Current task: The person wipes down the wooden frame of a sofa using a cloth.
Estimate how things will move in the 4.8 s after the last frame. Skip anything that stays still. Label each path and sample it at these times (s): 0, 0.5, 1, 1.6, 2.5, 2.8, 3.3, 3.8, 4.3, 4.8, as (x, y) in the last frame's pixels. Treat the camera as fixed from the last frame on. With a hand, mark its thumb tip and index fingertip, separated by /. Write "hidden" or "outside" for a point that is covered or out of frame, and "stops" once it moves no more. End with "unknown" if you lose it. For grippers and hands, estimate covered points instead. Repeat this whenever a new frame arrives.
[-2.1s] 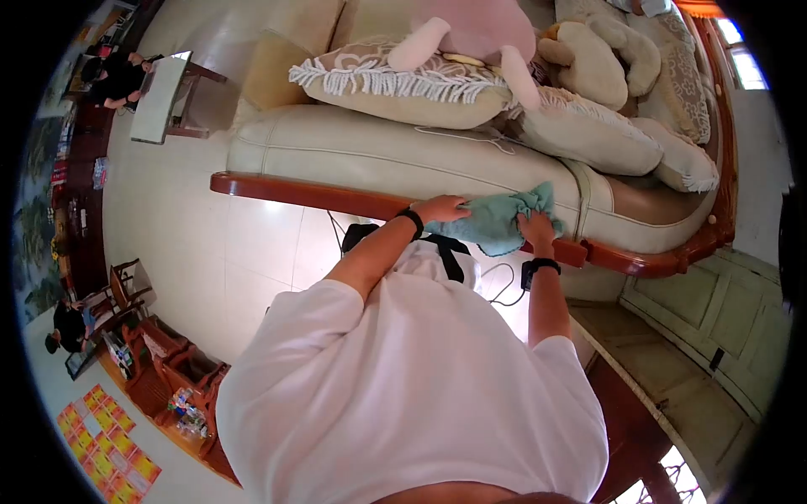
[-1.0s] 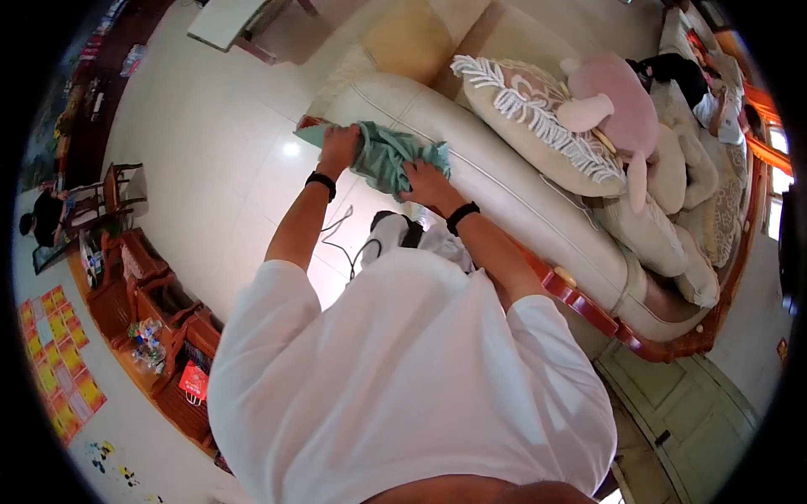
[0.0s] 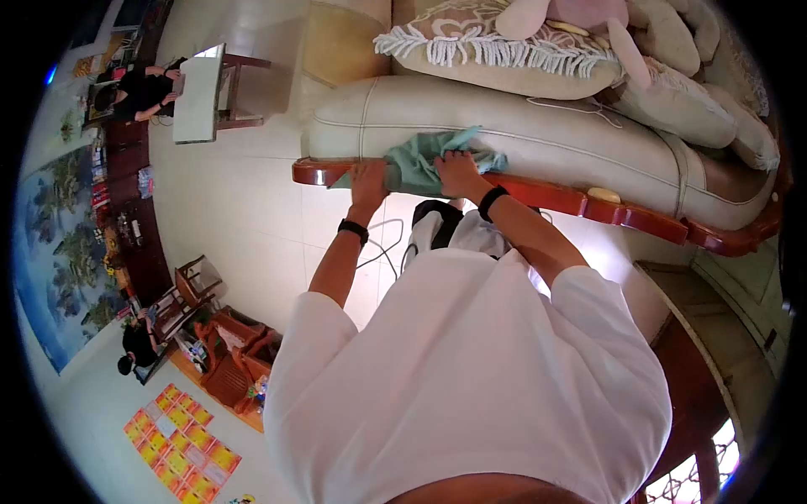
green cloth: (416, 164) (510, 176) (591, 180) (420, 160) (403, 172) (408, 174) (360, 171) (494, 179) (476, 178) (523, 182)
left hand: (389, 188)/(386, 163) (464, 187)/(468, 169) (564, 213)/(570, 198) (391, 190)/(396, 180) (373, 171)/(373, 166) (377, 193)/(386, 170) (339, 183)/(319, 158) (477, 202)/(481, 171) (453, 195)/(448, 170) (491, 199)/(490, 169)
right hand: (449, 183)/(442, 162) (549, 186)/(539, 173) (588, 218)/(596, 189) (429, 189)/(424, 169) (449, 216)/(452, 179) (445, 194)/(451, 173) (394, 202)/(388, 175) (532, 209)/(534, 183) (509, 209)/(513, 174) (562, 219)/(567, 186)

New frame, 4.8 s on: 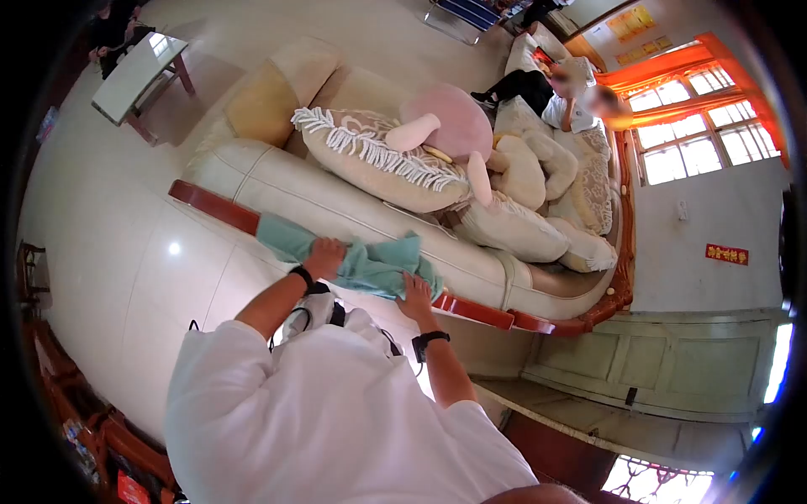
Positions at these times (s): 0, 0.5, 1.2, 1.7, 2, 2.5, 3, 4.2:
green cloth: (366, 263) (333, 240) (400, 273) (430, 284) (405, 279) (423, 281) (394, 281) (366, 268)
left hand: (333, 274)/(339, 248) (310, 259)/(319, 235) (386, 259)/(373, 259) (425, 287)/(413, 279) (387, 277)/(374, 262) (422, 298)/(411, 281) (368, 289)/(377, 262) (335, 276)/(342, 250)
right hand: (395, 300)/(404, 271) (331, 276)/(344, 249) (434, 288)/(436, 280) (452, 303)/(458, 291) (438, 302)/(446, 289) (445, 299)/(447, 287) (426, 302)/(439, 310) (404, 299)/(397, 282)

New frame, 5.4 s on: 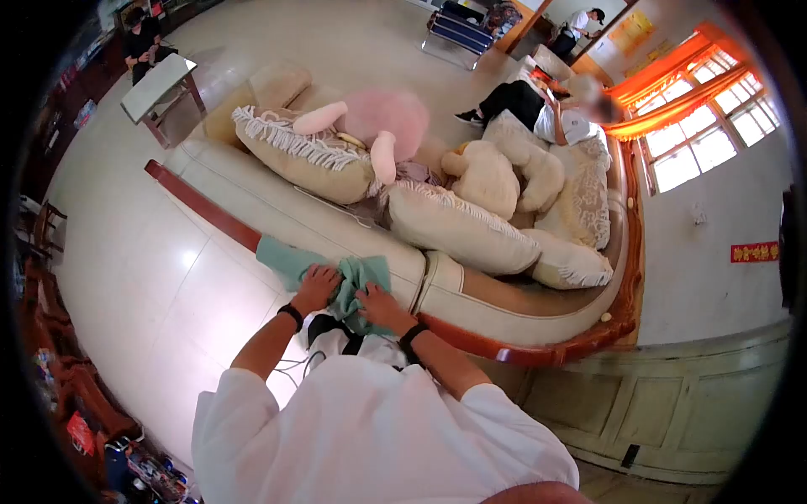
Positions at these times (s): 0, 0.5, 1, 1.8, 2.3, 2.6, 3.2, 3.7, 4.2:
green cloth: (347, 281) (389, 307) (350, 289) (418, 309) (463, 337) (433, 326) (455, 337) (473, 337) (521, 352)
left hand: (329, 296)/(340, 277) (367, 318)/(386, 300) (327, 296)/(342, 276) (418, 336)/(412, 313) (435, 350)/(463, 329) (454, 346)/(468, 324) (480, 358)/(495, 340) (447, 349)/(460, 327) (503, 367)/(521, 347)
right hand: (362, 313)/(362, 294) (420, 340)/(410, 330) (367, 320)/(369, 294) (430, 341)/(433, 324) (485, 363)/(497, 340) (468, 352)/(478, 333) (505, 368)/(519, 344) (477, 358)/(488, 337) (534, 368)/(539, 352)

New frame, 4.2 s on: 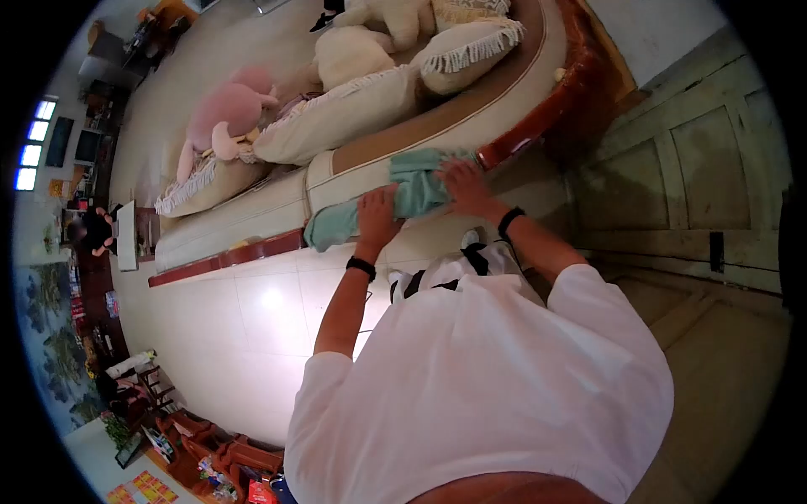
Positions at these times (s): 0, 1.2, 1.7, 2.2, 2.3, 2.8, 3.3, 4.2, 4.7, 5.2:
green cloth: (406, 189) (526, 124) (563, 89) (566, 73) (566, 72) (571, 62) (578, 46) (577, 54) (566, 86) (529, 122)
left hand: (402, 218)/(394, 185) (545, 126)/(547, 98) (588, 77)/(579, 53) (580, 89)/(586, 58) (576, 94)/(583, 63) (594, 72)/(594, 48) (600, 65)/(596, 47) (599, 67)/(591, 48) (555, 113)/(548, 89) (542, 136)/(523, 116)
right hand: (448, 194)/(436, 174) (575, 105)/(575, 86) (590, 64)/(581, 43) (591, 73)/(587, 44) (592, 75)/(588, 45) (592, 50)/(579, 29) (586, 30)/(571, 17) (571, 35)/(570, 35) (587, 57)/(566, 52) (548, 129)/(526, 116)

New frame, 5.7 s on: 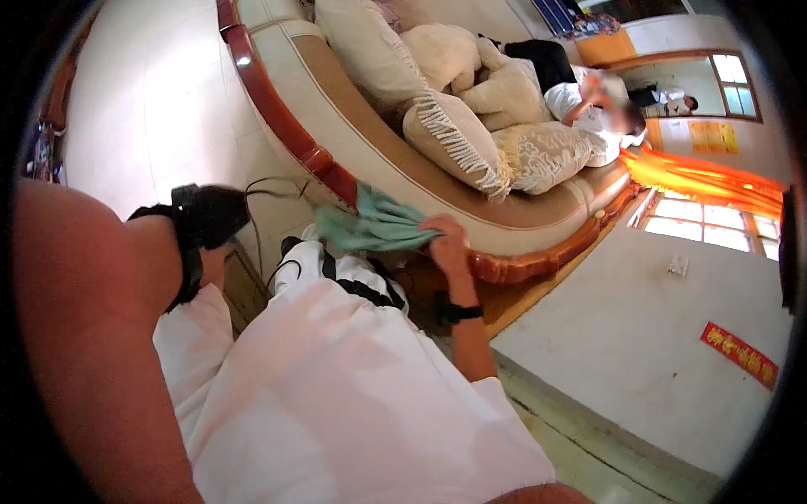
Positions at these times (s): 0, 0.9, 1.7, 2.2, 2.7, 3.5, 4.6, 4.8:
green cloth: (378, 224) (505, 262) (504, 239) (480, 239) (500, 265) (456, 246) (439, 241) (405, 212)
right hand: (440, 241)/(424, 228) (564, 262)/(560, 254) (517, 252)/(510, 248) (486, 246)/(476, 235) (504, 273)/(505, 256) (468, 266)/(472, 233) (455, 266)/(460, 241) (417, 246)/(421, 220)

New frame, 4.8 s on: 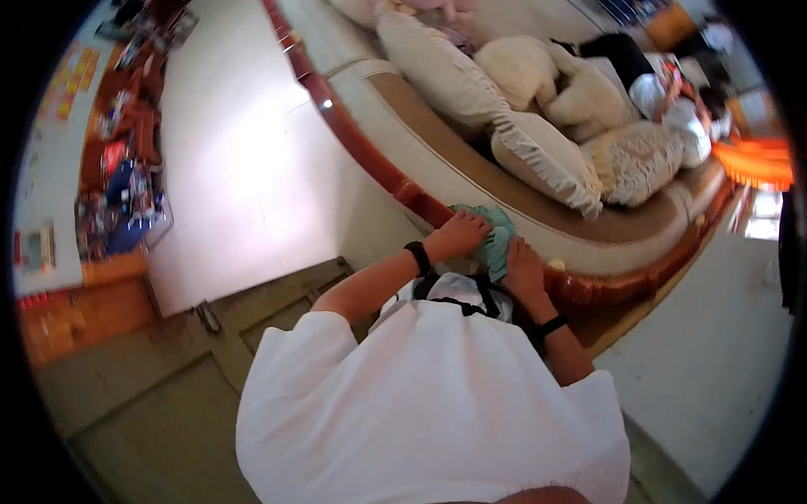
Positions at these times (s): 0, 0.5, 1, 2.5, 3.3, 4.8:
green cloth: (496, 237) (402, 177) (426, 194) (352, 114) (377, 136) (339, 97)
left hand: (476, 254)/(483, 229) (417, 210)/(414, 177) (436, 234)/(429, 213) (352, 89)/(351, 90) (385, 130)/(382, 128) (318, 106)/(335, 86)
right hand: (509, 271)/(511, 245) (417, 217)/(428, 190) (450, 242)/(457, 210) (357, 138)/(363, 115) (394, 173)/(395, 164) (342, 118)/(348, 108)

